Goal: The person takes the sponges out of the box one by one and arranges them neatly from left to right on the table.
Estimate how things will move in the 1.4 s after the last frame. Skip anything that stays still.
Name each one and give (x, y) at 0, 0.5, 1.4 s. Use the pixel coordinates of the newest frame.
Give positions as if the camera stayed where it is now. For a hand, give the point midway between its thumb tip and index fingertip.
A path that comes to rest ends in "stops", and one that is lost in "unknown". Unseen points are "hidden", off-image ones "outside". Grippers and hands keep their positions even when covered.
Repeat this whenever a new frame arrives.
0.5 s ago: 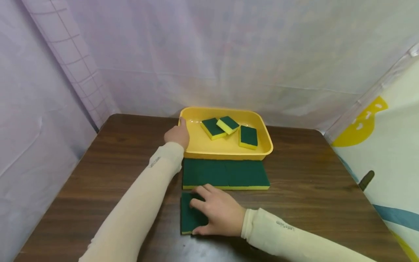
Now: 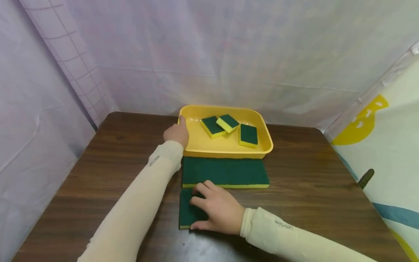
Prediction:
right hand: (188, 216) (187, 209) (228, 147)

